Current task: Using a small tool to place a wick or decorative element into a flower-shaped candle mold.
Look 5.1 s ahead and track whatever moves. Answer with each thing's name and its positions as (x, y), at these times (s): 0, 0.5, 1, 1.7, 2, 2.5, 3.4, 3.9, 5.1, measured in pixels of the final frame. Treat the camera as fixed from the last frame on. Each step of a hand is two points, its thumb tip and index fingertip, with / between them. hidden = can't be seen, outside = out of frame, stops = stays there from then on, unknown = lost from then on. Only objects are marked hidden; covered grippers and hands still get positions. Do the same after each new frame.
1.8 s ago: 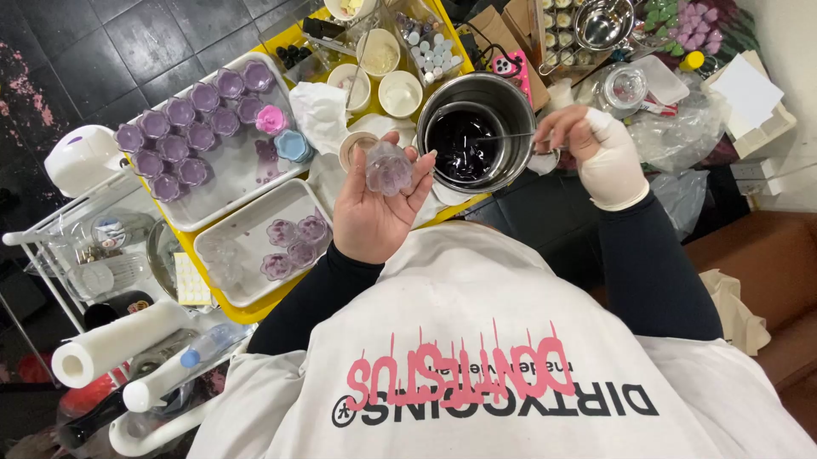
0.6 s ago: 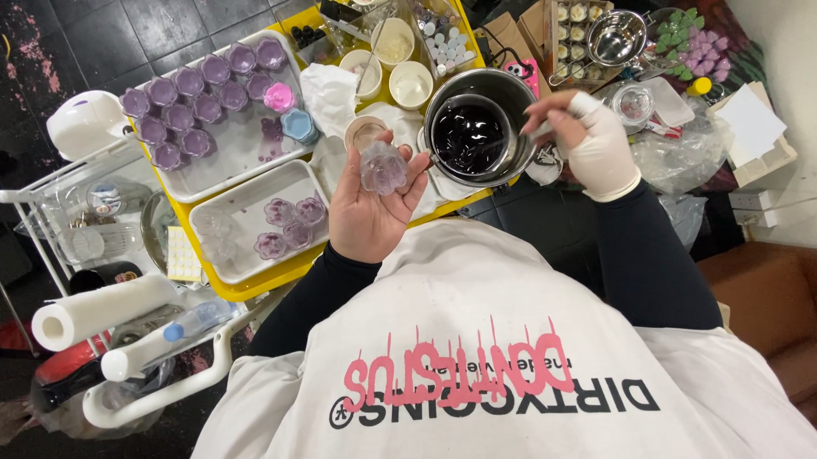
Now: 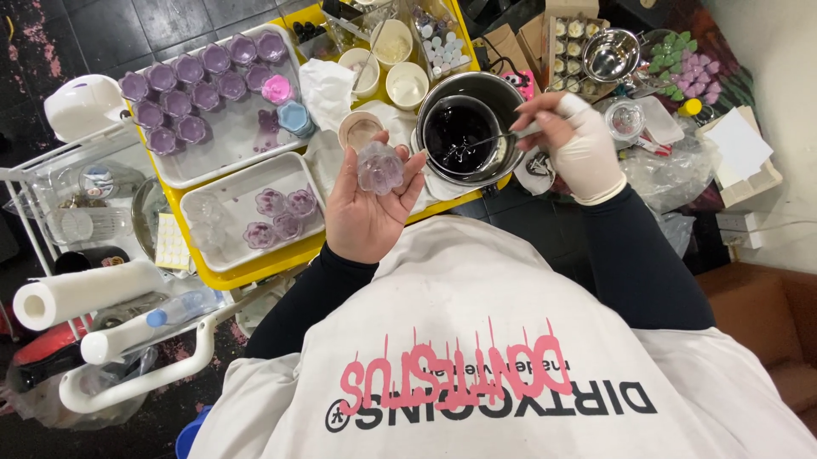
clear flower-shaped mold: (379, 170) (379, 169) (384, 169) (390, 164) (393, 164) (399, 148) (435, 136) (432, 138) (439, 140)
long metal spoon with white handle: (507, 134) (515, 124) (517, 125) (529, 122) (543, 121) (603, 104) (482, 203) (499, 192) (485, 206)
left hand: (347, 150)/(384, 135) (346, 151)/(382, 132) (352, 150)/(388, 132) (353, 146)/(389, 129) (357, 147)/(392, 131) (364, 130)/(396, 107) (396, 110)/(436, 96) (397, 115)/(433, 99) (403, 115)/(440, 108)
right hand: (543, 112)/(526, 111) (577, 102)/(563, 97) (573, 102)/(559, 96) (603, 85)/(577, 80) (610, 73)/(600, 55) (745, 97)/(694, 69) (525, 308)/(517, 256) (538, 295)/(534, 240) (525, 324)/(522, 264)

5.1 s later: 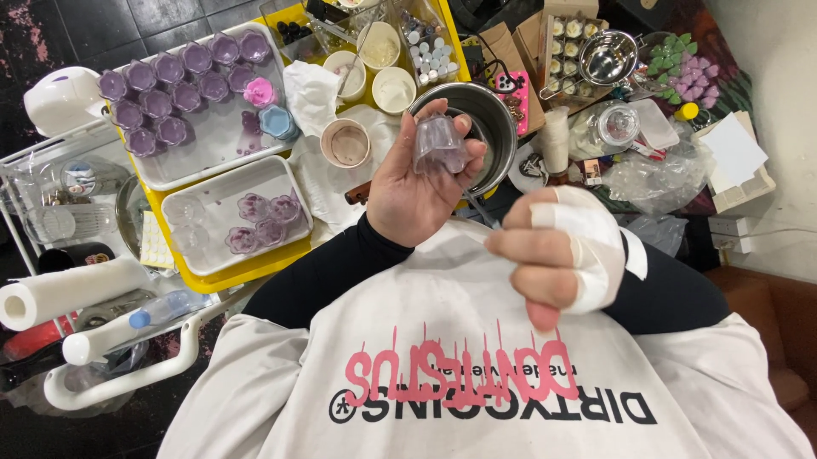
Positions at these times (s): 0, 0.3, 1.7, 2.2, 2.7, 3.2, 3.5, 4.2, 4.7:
clear flower-shaped mold: (438, 144) (435, 146) (434, 154) (435, 156) (439, 157) (445, 158) stops
long metal spoon with white handle: (485, 214) (483, 206) (479, 227) (495, 229) (495, 204) (473, 218) (489, 226) (484, 243) (478, 232)
left hand: (401, 118)/(439, 112) (400, 119)/(440, 109) (398, 127)/(435, 122) (400, 130)/(436, 123) (404, 132)/(441, 125) (410, 134)/(444, 120) (414, 135)/(450, 123) (418, 134)/(451, 122) (410, 133)/(448, 120)
right hand: (525, 334)/(522, 273) (522, 296)/(512, 242) (521, 360)/(515, 292) (554, 349)/(538, 285) (530, 311)/(525, 251) (487, 340)/(489, 281) (510, 346)/(513, 290) (504, 359)/(510, 307) (499, 356)/(502, 296)

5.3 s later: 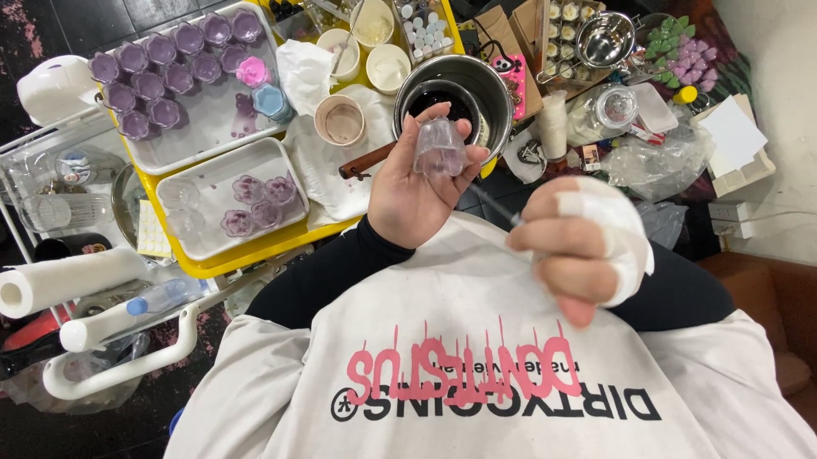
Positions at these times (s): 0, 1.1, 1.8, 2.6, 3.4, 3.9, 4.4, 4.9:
clear flower-shaped mold: (439, 149) (450, 149) (458, 149) stops
long metal spoon with white handle: (506, 213) (520, 215) (480, 217) (498, 202) (511, 190) (484, 204) (500, 208) (502, 193)
left hand: (403, 121)/(443, 108) (413, 124)/(454, 107) (422, 117)/(470, 111) (422, 115)/(468, 111) (421, 117)/(464, 110) (426, 116)/(466, 110) stops
right hand: (568, 331)/(547, 267) (591, 345)/(565, 274) (496, 342)/(499, 280) (541, 318)/(528, 256) (547, 296)/(539, 234) (500, 326)/(506, 267) (548, 330)/(534, 263) (536, 306)/(526, 245)

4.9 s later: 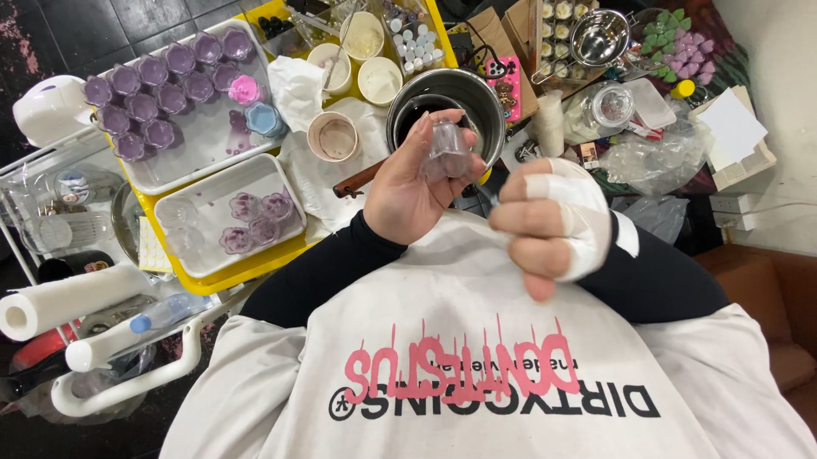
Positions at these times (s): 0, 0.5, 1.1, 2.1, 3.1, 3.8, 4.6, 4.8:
clear flower-shaped mold: (447, 150) (439, 148) (441, 148) (431, 148) (423, 143) (423, 145) (443, 139) (439, 143)
long metal spoon with white handle: (490, 196) (493, 185) (506, 208) (476, 204) (474, 205) (492, 214) (482, 189) (468, 200)
left hand: (418, 125)/(454, 116) (406, 124)/(445, 112) (407, 121)/(448, 112) (407, 124)/(437, 112) (398, 124)/(424, 109) (397, 125)/(424, 111) (407, 119)/(433, 84) (404, 118)/(435, 88)
right hand: (527, 309)/(516, 248) (542, 280)/(522, 223) (600, 297)/(553, 246) (522, 304)/(506, 251) (531, 309)/(510, 254) (567, 326)/(535, 263) (505, 302)/(506, 241) (493, 317)/(494, 257)

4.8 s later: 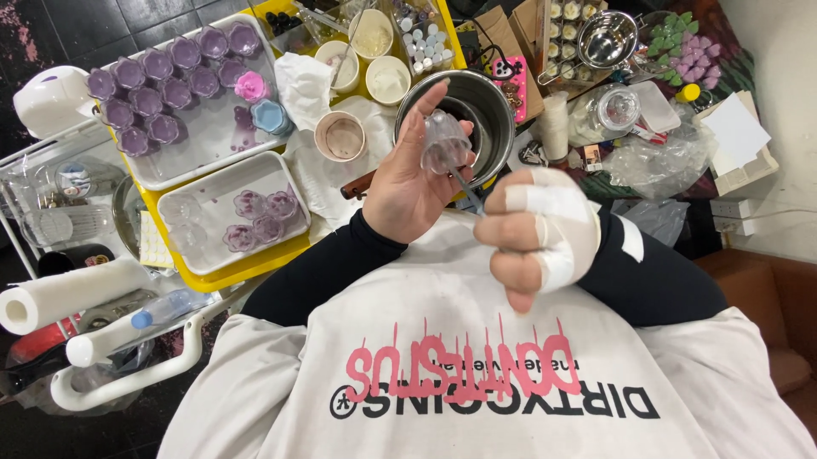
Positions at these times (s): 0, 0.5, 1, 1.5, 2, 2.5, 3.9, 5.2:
clear flower-shaped mold: (444, 143) (443, 144) (441, 145) (442, 146) (445, 147) (445, 146) (451, 158) (290, 205)
long metal spoon with white handle: (475, 201) (478, 217) (496, 220) (495, 205) (490, 197) (482, 205) (497, 215) (557, 122)
left hand: (410, 117)/(441, 87) (409, 122)/(442, 97) (407, 123)/(441, 98) (409, 125)/(442, 98) (412, 125)/(446, 97) (411, 124)/(443, 97) (415, 130)/(451, 104) (323, 216)/(297, 177)
right hand: (498, 319)/(500, 259) (510, 341)/(513, 277) (552, 342)/(532, 277) (540, 326)/(529, 263) (518, 303)/(515, 244) (516, 320)/(510, 258) (551, 308)/(531, 256) (692, 104)/(643, 113)

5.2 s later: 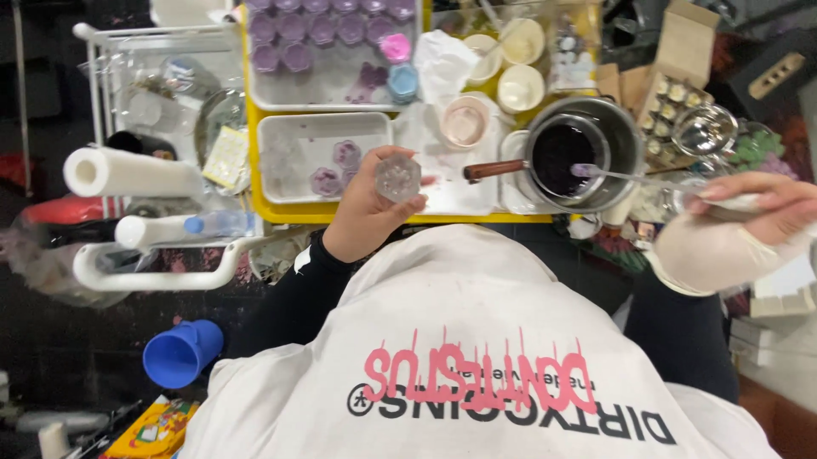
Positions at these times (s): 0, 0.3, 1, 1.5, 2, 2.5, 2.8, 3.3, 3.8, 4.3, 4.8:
clear flower-shaped mold: (397, 177) (308, 164) (306, 133) (307, 155) (311, 136) (308, 134) stops
long metal spoon with white handle: (664, 184) (675, 184) (696, 186) (695, 167) (684, 174) (678, 182) (681, 176) (682, 171) (671, 179) (664, 164) (593, 166)
purple-tinted flower-shaped mold: (327, 182) (327, 182) (327, 182) (327, 182) (327, 182) (327, 182) (327, 182) (327, 182) (336, 183) (317, 157) (440, 166)
left hand: (419, 198)/(409, 153) (342, 165)/(312, 131) (332, 149)/(307, 122) (323, 178)/(313, 147) (326, 155)/(311, 129) (320, 151)/(308, 113) (313, 165)/(272, 114) (316, 179)/(256, 118) (335, 209)/(331, 157) (333, 176)/(310, 143) (416, 180)/(415, 117)

